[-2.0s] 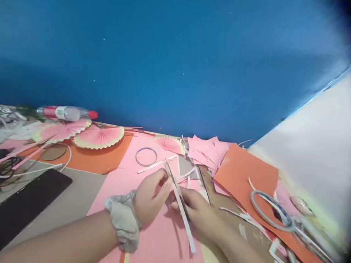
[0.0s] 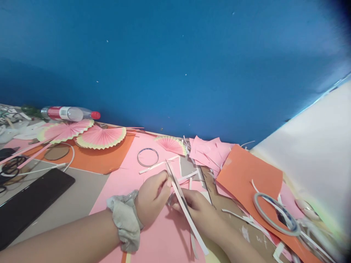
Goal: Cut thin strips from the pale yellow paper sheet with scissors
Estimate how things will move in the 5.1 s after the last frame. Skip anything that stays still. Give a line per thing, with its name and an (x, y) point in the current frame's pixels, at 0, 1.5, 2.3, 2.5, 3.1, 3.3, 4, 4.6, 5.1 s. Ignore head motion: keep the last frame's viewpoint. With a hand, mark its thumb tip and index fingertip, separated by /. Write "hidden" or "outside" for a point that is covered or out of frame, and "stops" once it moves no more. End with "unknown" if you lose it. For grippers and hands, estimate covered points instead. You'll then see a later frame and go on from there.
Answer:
thin pale pink paper strip: (188, 216) (188, 219) (190, 221) (191, 220) (193, 222) stops

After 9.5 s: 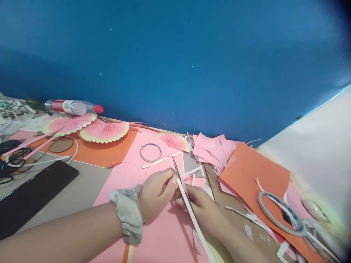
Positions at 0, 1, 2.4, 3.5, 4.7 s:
black-handled scissors: (180, 179) (181, 182) hidden (215, 171) (207, 178)
thin pale pink paper strip: (194, 219) (192, 218) (187, 192) (185, 178) (189, 203)
left hand: (176, 177)/(170, 189) (177, 180)/(172, 193) (166, 169)/(167, 179) (167, 160)/(166, 169) (180, 177)/(184, 179)

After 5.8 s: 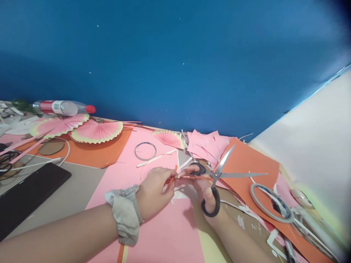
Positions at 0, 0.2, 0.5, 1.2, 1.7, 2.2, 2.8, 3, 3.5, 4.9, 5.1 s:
black-handled scissors: (216, 176) (221, 175) (222, 174) (216, 176) (233, 181) (238, 190) (229, 185) (225, 183) (223, 182) stops
thin pale pink paper strip: (184, 180) (183, 180) (181, 170) (177, 180) (180, 175) (171, 164) (169, 169) (164, 168) (160, 163) (155, 170) (155, 170)
thin orange paper strip: (189, 177) (178, 175) (168, 174) (169, 185) (168, 171) (160, 173) (164, 166) (165, 163) (163, 158) (164, 168) (164, 168)
left hand: (172, 183)/(179, 178) (168, 177)/(175, 180) (172, 174)/(173, 181) (179, 192)/(183, 184) (168, 186)/(175, 175) (158, 172)/(158, 176) (165, 174)/(161, 156) (161, 167)/(158, 162) (161, 160)/(157, 156) unknown
right hand: (207, 188)/(188, 176) (208, 183)/(192, 170) (210, 183)/(193, 168) (207, 187)/(189, 172) (214, 182)/(199, 171) (214, 185)/(205, 171) (207, 187)/(197, 174) (204, 186)/(195, 172) (203, 184)/(193, 174) stops

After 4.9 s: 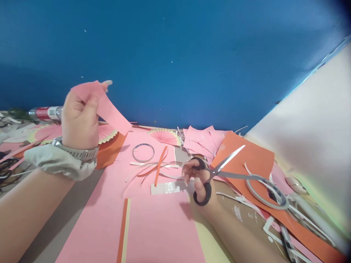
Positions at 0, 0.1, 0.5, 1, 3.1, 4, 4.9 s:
black-handled scissors: (214, 172) (214, 172) (212, 172) (210, 172) (204, 171) (201, 172) (199, 173)
small pink paper offcut: hidden (116, 108) (135, 145) (126, 147) hidden hidden hidden
right hand: (195, 176)/(186, 168) (195, 177)/(186, 168) (193, 176)/(186, 168) (192, 176)/(184, 169) (187, 177)/(182, 171) (184, 177)/(180, 173) (183, 179)/(179, 175)

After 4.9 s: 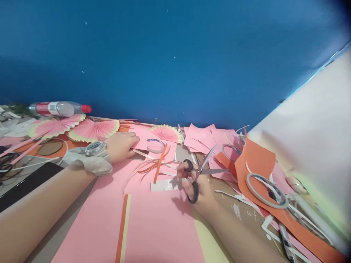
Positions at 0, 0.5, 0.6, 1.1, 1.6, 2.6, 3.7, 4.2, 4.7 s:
black-handled scissors: (199, 172) (197, 172) (198, 172) (195, 172) (195, 172) (191, 171) (194, 171) stops
thin pale yellow paper strip: hidden hidden hidden hidden hidden hidden (144, 165) (145, 188) (140, 224)
small pink paper offcut: hidden hidden hidden (143, 150) (127, 120) (112, 121) stops
left hand: (135, 149)/(134, 148) (137, 137)/(128, 141) (137, 137)/(128, 141) (152, 161)/(146, 156) (126, 114)/(132, 111) (159, 162)/(144, 164) (144, 157)/(139, 169) (132, 177)/(126, 192) (129, 168)/(129, 173)

